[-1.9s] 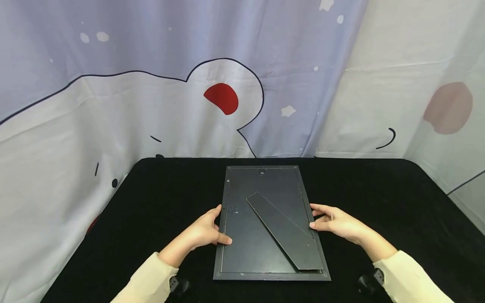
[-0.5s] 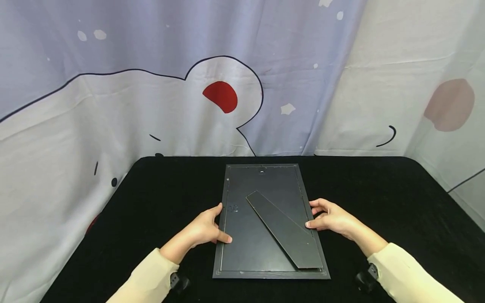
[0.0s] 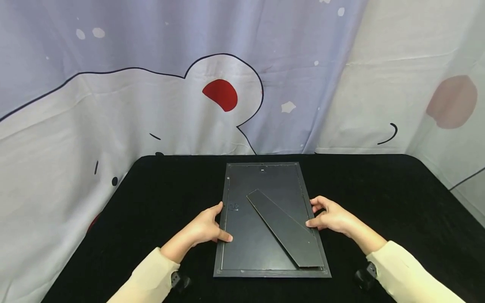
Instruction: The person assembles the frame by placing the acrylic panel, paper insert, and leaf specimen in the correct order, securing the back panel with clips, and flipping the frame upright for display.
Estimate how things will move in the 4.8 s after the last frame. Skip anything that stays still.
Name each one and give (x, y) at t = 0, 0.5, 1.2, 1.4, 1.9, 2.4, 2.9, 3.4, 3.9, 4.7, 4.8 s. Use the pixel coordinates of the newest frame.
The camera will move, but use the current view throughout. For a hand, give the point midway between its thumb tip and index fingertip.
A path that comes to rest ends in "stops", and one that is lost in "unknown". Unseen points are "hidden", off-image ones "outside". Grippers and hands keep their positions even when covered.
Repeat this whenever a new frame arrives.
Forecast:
left hand: (225, 219) (225, 219) (225, 220) (225, 219) (225, 219) (225, 219) (225, 219) (225, 219) (224, 219) (225, 226) (226, 229)
right hand: (303, 214) (302, 206) (301, 192) (301, 192) (299, 192) (298, 192) (297, 193) (298, 193) (299, 192) (289, 230) (286, 236)

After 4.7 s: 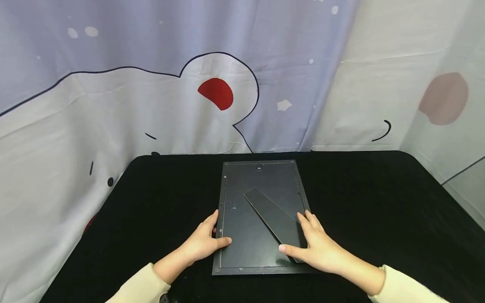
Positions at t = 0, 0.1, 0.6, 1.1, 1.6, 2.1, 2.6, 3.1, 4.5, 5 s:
left hand: (223, 224) (224, 228) (225, 232) (225, 232) (226, 232) (226, 232) (225, 226) (221, 210) (223, 212) (224, 213)
right hand: (286, 228) (283, 233) (277, 240) (276, 239) (275, 239) (276, 238) (291, 214) (304, 204) stops

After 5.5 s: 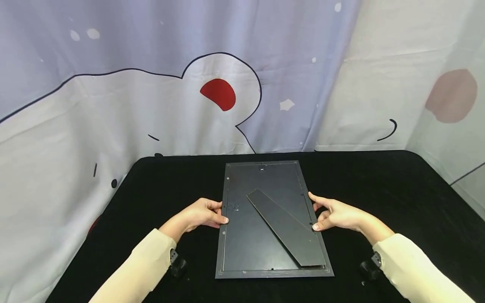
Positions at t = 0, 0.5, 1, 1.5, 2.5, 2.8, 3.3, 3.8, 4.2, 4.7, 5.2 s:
left hand: (227, 216) (222, 199) (224, 186) (226, 187) (227, 187) (227, 187) (227, 188) (229, 174) (236, 165) (247, 169) (248, 171)

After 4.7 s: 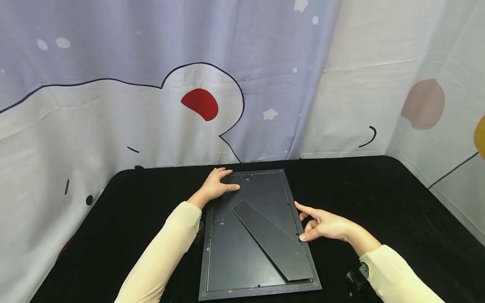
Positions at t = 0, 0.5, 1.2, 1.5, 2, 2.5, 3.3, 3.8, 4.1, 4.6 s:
left hand: (232, 178) (233, 180) (234, 181) (234, 181) (233, 179) (216, 180) (209, 215) (210, 228) (210, 228) unknown

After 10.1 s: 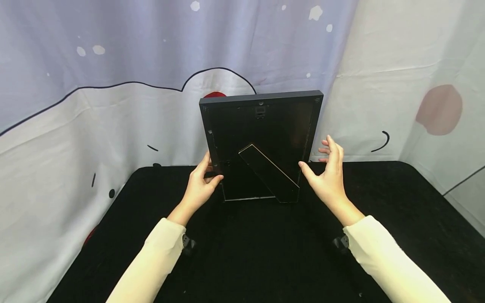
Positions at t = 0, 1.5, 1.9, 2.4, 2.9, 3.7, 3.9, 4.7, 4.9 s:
black picture frame with stand: (261, 155) (261, 155) (262, 157) (263, 162) (265, 167) (265, 174) stops
left hand: (216, 161) (215, 162) (215, 163) (216, 168) (216, 175) (219, 186) stops
right hand: (310, 151) (280, 173) (281, 182) (280, 195) (280, 207) (281, 217) (281, 218) (316, 185) (340, 169)

